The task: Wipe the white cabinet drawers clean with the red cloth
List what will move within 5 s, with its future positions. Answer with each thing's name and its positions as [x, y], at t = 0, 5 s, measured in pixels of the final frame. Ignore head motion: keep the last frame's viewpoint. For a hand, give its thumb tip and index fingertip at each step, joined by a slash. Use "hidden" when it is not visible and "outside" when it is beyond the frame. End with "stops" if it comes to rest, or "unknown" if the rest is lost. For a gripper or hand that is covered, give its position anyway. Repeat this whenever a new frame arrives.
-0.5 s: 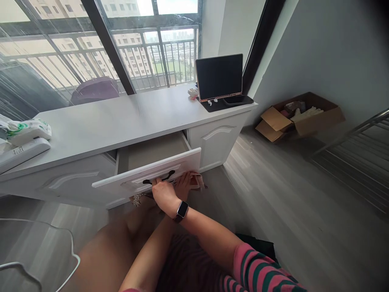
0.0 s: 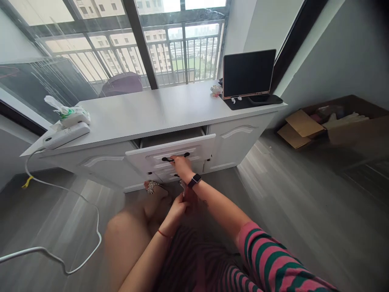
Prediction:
red cloth: [189, 195] [166, 170]
white drawer with black handle: [174, 157] [174, 146]
white drawer with black handle: [174, 174] [188, 201]
left hand: [192, 204]/[193, 196] [176, 173]/[173, 169]
right hand: [171, 162]/[170, 159] [191, 209]/[185, 200]

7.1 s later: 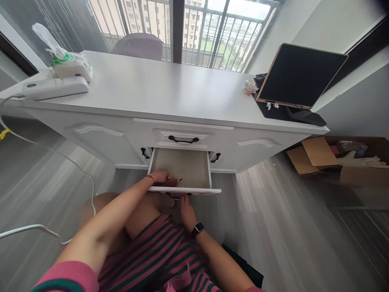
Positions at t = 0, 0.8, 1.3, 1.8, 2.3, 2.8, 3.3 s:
red cloth: [169, 182] [152, 165] [181, 171] [205, 177] [162, 174] [163, 176] [195, 177]
white drawer with black handle: [181, 192] [179, 176] [178, 176] [176, 175] [180, 173] stops
left hand: [170, 183]/[169, 183] [154, 173]/[155, 162] unknown
right hand: [180, 206]/[178, 195] [177, 183]/[178, 180] unknown

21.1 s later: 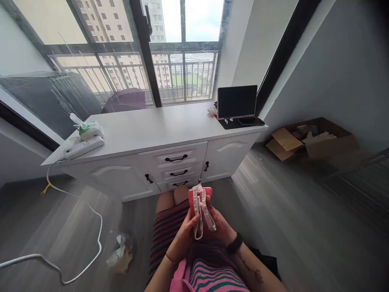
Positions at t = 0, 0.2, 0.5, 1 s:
red cloth: [201, 208] [189, 213] [180, 204] [165, 226]
left hand: [199, 215]/[201, 204] [187, 215]/[185, 202] [186, 216]/[178, 198] [168, 229]/[167, 219]
right hand: [206, 206]/[201, 202] [194, 203]/[186, 203] [179, 206]/[178, 195] [170, 232]/[169, 211]

